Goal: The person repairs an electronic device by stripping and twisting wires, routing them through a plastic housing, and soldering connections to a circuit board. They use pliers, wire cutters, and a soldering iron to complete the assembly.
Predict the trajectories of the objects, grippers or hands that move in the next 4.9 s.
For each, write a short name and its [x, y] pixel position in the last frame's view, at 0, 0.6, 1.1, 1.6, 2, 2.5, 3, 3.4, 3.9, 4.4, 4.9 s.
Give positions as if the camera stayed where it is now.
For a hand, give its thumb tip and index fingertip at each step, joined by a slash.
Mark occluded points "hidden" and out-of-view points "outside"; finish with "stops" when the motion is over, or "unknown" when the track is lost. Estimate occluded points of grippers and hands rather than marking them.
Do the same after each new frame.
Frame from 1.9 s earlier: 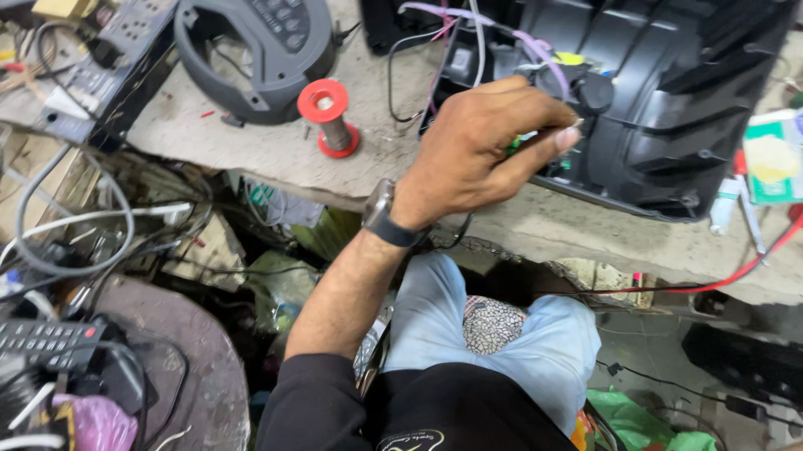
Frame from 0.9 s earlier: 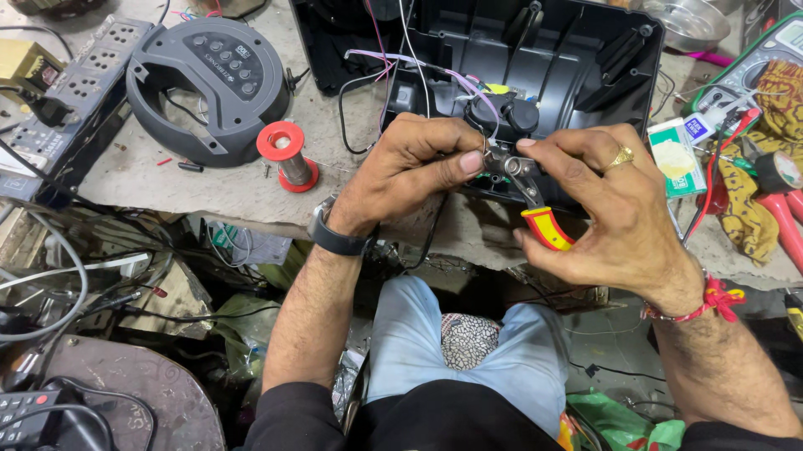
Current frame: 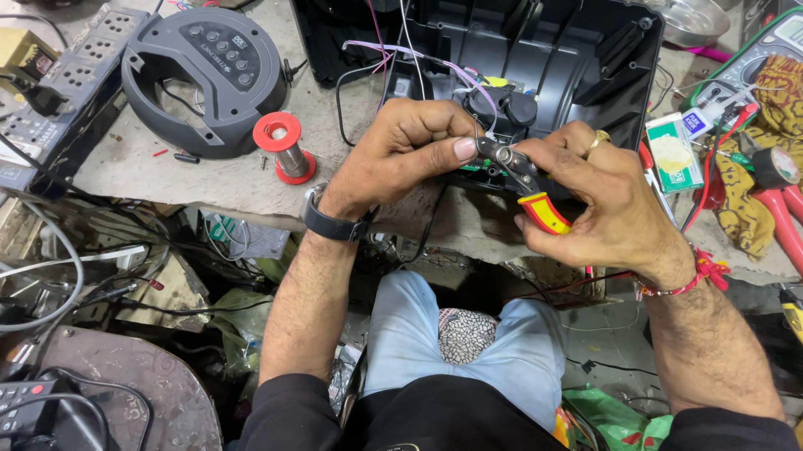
red and yellow wire cutters: [532, 194] [746, 106] [689, 172] outside [608, 208] [534, 186] [528, 190] [511, 216] [495, 232] [506, 256] [644, 271]
white wire: [415, 60] [408, 45] [404, 44] [401, 43] [400, 46] [400, 52] [401, 56] [416, 60] [422, 79] [421, 82] [416, 92]
left hand: [469, 149]/[477, 152] [453, 117]/[462, 113] [466, 123]/[461, 107] [471, 125]/[466, 120] [486, 122]/[484, 112] [479, 130]/[482, 116] [477, 132]/[481, 119] [478, 159]/[483, 144] [481, 185]/[486, 170] [481, 185]/[483, 170] [460, 155]/[473, 145]
right hand: [527, 219]/[516, 147] [689, 183]/[705, 65] [628, 214]/[696, 104] outside [586, 240]/[633, 150] [521, 217]/[543, 126] [518, 218]/[534, 134] [500, 231]/[524, 168] [475, 236]/[520, 190] [467, 255]/[533, 220] [542, 274]/[684, 223]

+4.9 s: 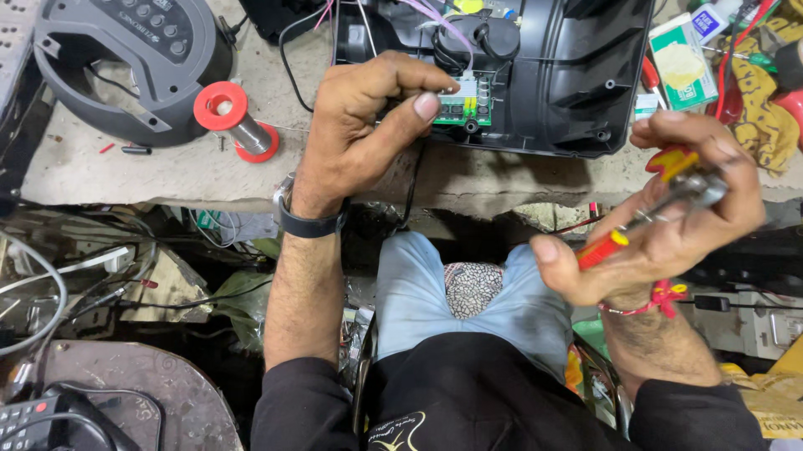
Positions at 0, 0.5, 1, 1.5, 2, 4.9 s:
red and yellow wire cutters: [652, 207] [498, 148] [486, 125] [491, 123] [495, 125] hidden
white wire: [366, 28] outside outside outside outside hidden
left hand: [430, 98]/[445, 84] [430, 63]/[428, 31] [431, 65]/[433, 39] [431, 64]/[439, 40] [441, 64]/[439, 43] unknown
right hand: [538, 223]/[700, 145] [480, 179]/[497, 69] [477, 147]/[490, 50] [489, 145]/[493, 53] [485, 158]/[492, 57] unknown

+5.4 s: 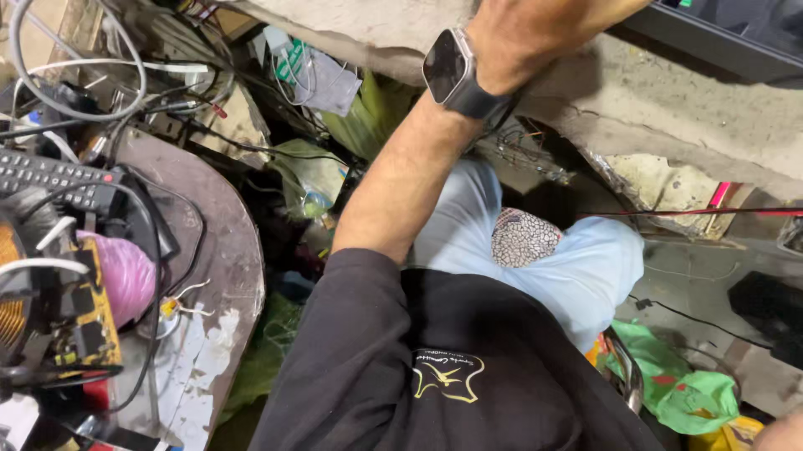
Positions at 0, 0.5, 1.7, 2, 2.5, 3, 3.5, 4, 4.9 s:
black plastic housing with circuit board: [728, 31] [728, 31] outside outside outside stops

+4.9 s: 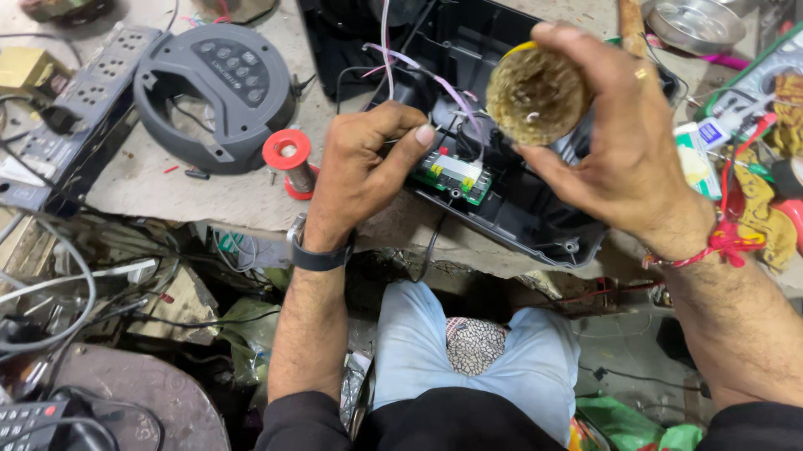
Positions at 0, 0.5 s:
round yellow flux tin: [537, 94] [755, 150]
right hand: [527, 141]/[576, 47] [737, 175]/[791, 149]

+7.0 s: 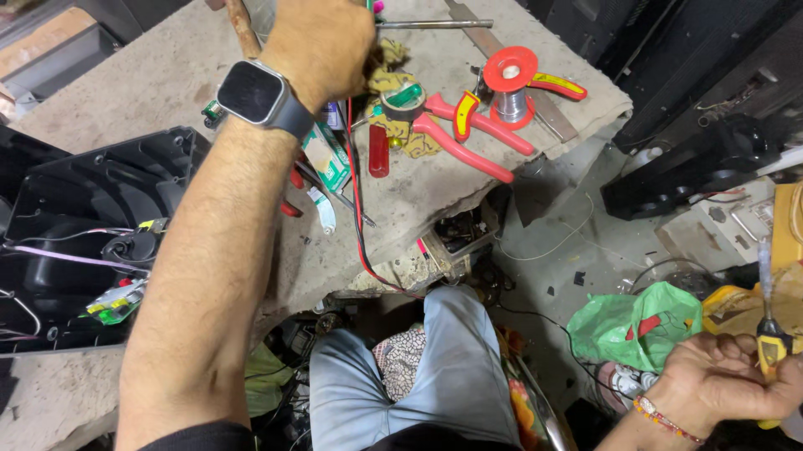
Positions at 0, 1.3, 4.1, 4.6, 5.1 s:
yellow soldering iron: [770, 338] hidden hidden hidden [644, 324]
left hand: [362, 67]/[358, 37] [266, 391]/[251, 380] unknown
right hand: outside/[774, 363] [549, 210]/[532, 229] unknown

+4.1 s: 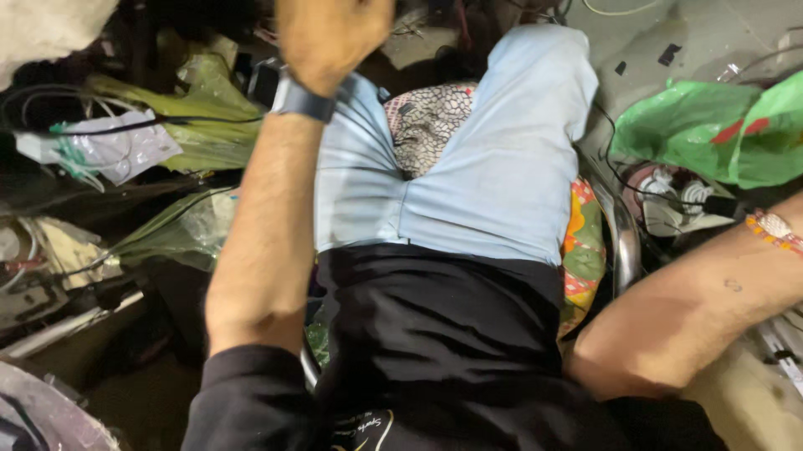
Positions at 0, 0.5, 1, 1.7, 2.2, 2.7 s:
yellow soldering iron: hidden hidden outside outside [470, 93] [426, 115]

